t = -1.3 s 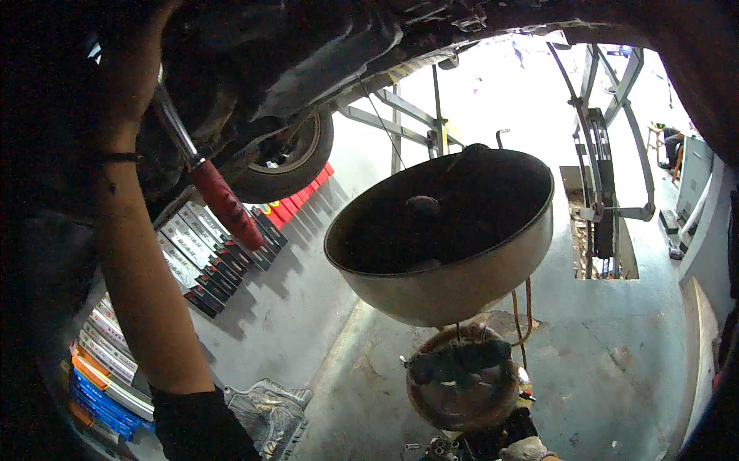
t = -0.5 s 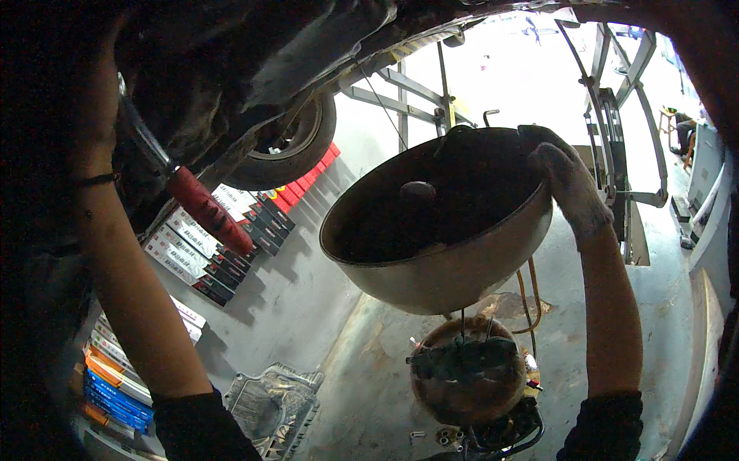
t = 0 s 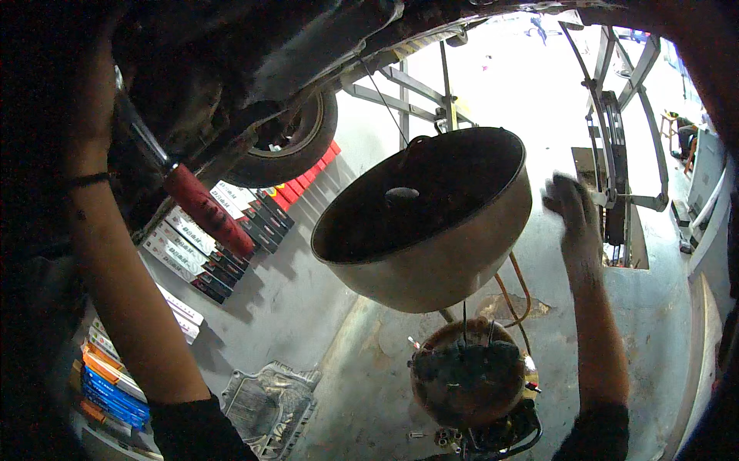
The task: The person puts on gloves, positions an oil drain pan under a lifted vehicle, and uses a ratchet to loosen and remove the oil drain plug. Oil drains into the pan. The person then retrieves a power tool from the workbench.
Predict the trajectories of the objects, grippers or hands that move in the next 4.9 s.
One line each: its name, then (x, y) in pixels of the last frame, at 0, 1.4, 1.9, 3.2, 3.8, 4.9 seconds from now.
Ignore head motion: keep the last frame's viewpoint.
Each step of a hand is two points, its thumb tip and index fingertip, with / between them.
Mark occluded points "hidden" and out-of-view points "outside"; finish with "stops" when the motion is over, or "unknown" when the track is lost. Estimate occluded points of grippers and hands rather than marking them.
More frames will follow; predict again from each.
wheeled oil drainer with bowl and tank: (434, 260) (444, 277) (482, 273) stops
red-handled ratchet wrench: (176, 176) (191, 153) (202, 172) hidden hidden hidden
right hand: (571, 191)/(555, 182) outside (594, 360)/(584, 358) (154, 184)/(157, 215) (222, 186)/(207, 167) outside/(657, 441)

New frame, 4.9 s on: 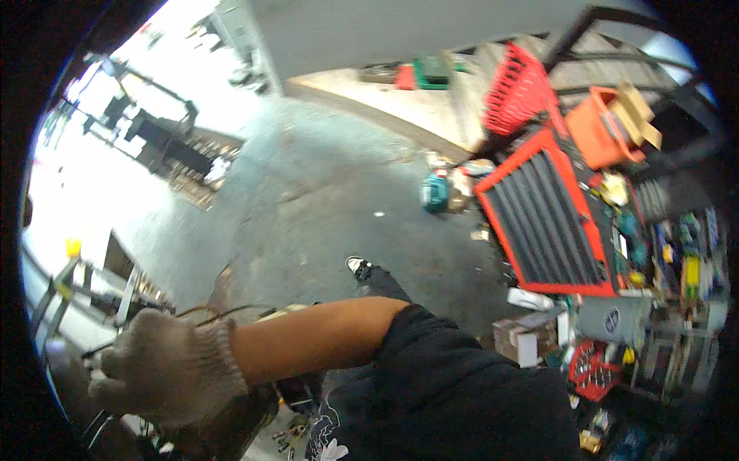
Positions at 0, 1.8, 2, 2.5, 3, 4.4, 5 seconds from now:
right hand: (141, 412)/(115, 390) (632, 222)/(635, 206) (559, 212)/(553, 184) unknown

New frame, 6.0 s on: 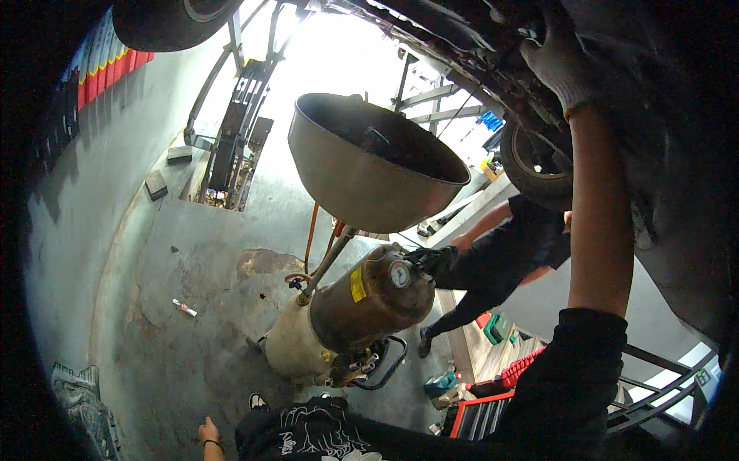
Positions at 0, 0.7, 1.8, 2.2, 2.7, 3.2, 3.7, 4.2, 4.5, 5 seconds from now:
right hand: (524, 38)/(541, 14) (527, 44)/(539, 13) (590, 44)/(566, 16) (512, 41)/(521, 18) (522, 37)/(540, 15) (522, 45)/(540, 18) (515, 29)/(532, 10) (535, 43)/(535, 24) (535, 34)/(530, 20) (532, 51)/(535, 23)

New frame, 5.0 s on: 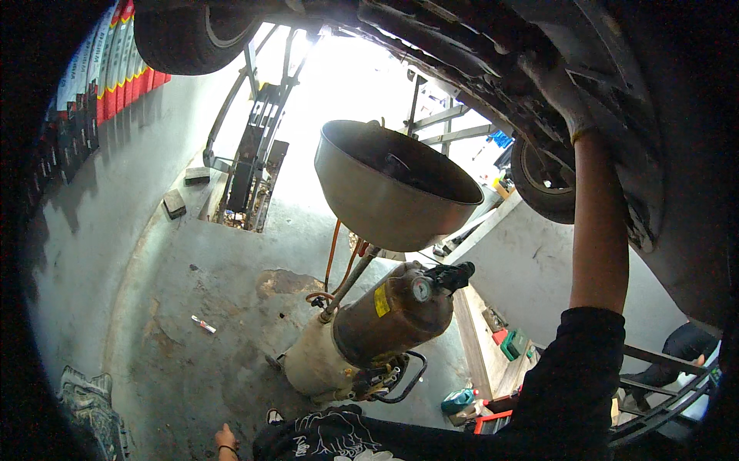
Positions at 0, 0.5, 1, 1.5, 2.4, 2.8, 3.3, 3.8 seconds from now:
black oil filter: (529, 48) (534, 53) (531, 51) (540, 57) (539, 59) (538, 55) (546, 55) (546, 54)
left hand: (222, 422)/(229, 433) (225, 416)/(232, 427) (224, 419)/(231, 431) (225, 414)/(233, 427) (229, 421)/(238, 433) (233, 421)/(242, 433) (241, 419)/(249, 428) (238, 412)/(246, 423)
right hand: (534, 72)/(535, 44) (531, 67)/(538, 50) (560, 55)/(542, 45) (539, 76)/(538, 48) (542, 73)/(538, 42) (538, 66)/(541, 38) (529, 57)/(546, 32) (532, 54)/(542, 29)

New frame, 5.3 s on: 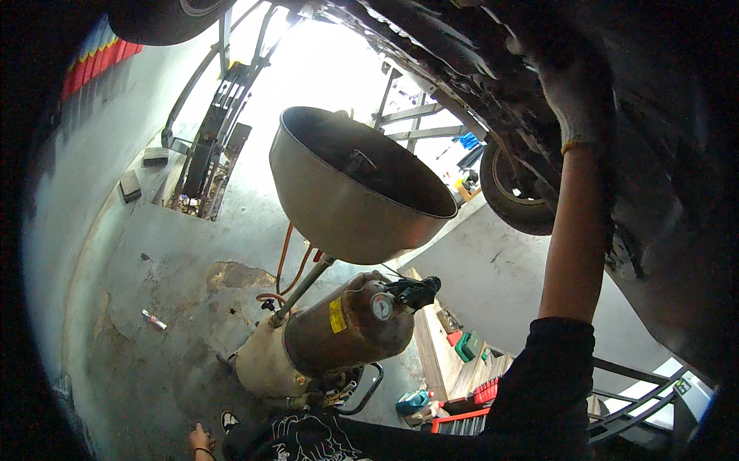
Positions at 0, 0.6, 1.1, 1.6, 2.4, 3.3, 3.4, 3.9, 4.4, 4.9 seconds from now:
black oil filter: (551, 52) (548, 69) (508, 102) (366, 146) hidden hidden hidden hidden hidden hidden
left hand: (195, 421)/(203, 432) (186, 426)/(195, 436) (189, 420)/(198, 431) (179, 424)/(187, 436) (184, 439)/(191, 450) (260, 449)/(247, 450) (269, 444)/(258, 445) (361, 371)/(353, 374) (382, 355)/(375, 357) (396, 333)/(389, 337)
right hand: (528, 45)/(549, 31) (542, 73)/(552, 44) (508, 114)/(521, 72) (380, 152)/(368, 115) (503, 322)/(487, 244) (552, 420)/(544, 405) (551, 417)/(543, 402) (520, 422)/(513, 418) (513, 388)/(510, 385) (525, 322)/(525, 323)

